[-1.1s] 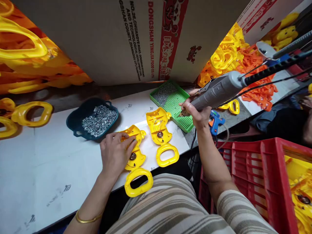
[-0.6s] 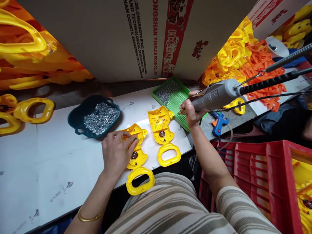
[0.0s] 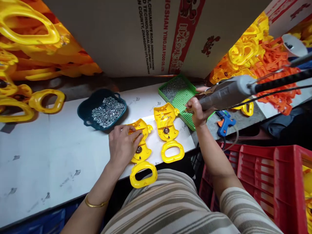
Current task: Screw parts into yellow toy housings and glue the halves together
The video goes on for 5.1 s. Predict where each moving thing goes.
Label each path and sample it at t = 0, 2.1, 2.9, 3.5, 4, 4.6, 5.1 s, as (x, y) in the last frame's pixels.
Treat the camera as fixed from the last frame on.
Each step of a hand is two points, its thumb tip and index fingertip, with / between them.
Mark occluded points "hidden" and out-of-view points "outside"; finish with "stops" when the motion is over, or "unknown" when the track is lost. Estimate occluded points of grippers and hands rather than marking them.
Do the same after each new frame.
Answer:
grey electric screwdriver: (224, 95) hidden (239, 107) (238, 102) (241, 101) (236, 104) (240, 104)
yellow toy housing half with ring handle: (140, 151) (127, 160) (136, 155) stops
left hand: (141, 134)/(140, 131) (139, 136)/(139, 136) (165, 120)/(168, 111) (164, 121)/(167, 115) (165, 121)/(169, 115) (164, 122)/(167, 120) (165, 125)/(171, 120)

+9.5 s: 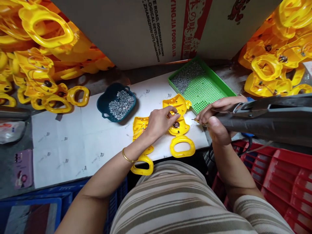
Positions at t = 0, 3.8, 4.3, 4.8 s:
grey electric screwdriver: hidden hidden (252, 93) (257, 134)
yellow toy housing half with ring handle: (178, 125) (178, 126) (175, 126) (172, 127)
left hand: (177, 116)/(176, 113) (179, 111)/(178, 110) (174, 111)/(175, 111) (153, 150)/(150, 126)

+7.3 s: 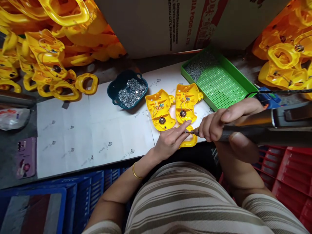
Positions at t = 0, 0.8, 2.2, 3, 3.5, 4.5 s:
grey electric screwdriver: (268, 127) (264, 124) (255, 98) (275, 98) (290, 128) (272, 123)
left hand: (187, 135)/(192, 119) (189, 135)/(194, 118) (187, 146)/(193, 137) (192, 149)/(188, 144) (144, 93)/(139, 87) (177, 125)/(180, 120)
right hand: (229, 137)/(224, 123) (222, 136)/(220, 119) (208, 109)/(212, 96) (211, 118)/(206, 102) outside/(265, 133) (253, 140)/(243, 118)

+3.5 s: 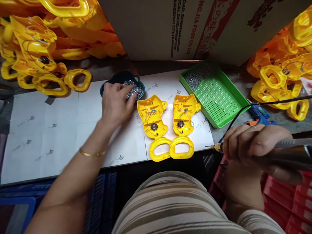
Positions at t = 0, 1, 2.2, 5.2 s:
grey electric screwdriver: (285, 155) (270, 149) (246, 145) (225, 153)
left hand: (140, 97)/(136, 90) (171, 134)/(175, 128) (180, 142)/(186, 129) (133, 100)/(134, 99)
right hand: outside/(261, 156) (250, 163)/(241, 140) (227, 154)/(221, 133) (221, 155)/(215, 148)

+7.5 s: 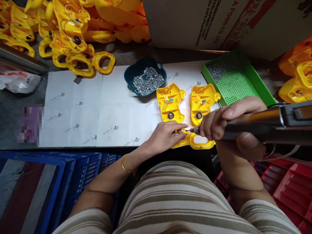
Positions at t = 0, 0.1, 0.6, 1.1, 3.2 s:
grey electric screwdriver: (268, 125) (272, 126) (244, 99) hidden (278, 154)
left hand: (185, 133)/(188, 128) (181, 130)/(178, 117) (179, 130)/(165, 107) (178, 129)/(165, 107) (185, 124)/(183, 126)
right hand: (241, 144)/(229, 120) (240, 139)/(232, 114) (191, 116)/(191, 99) unknown

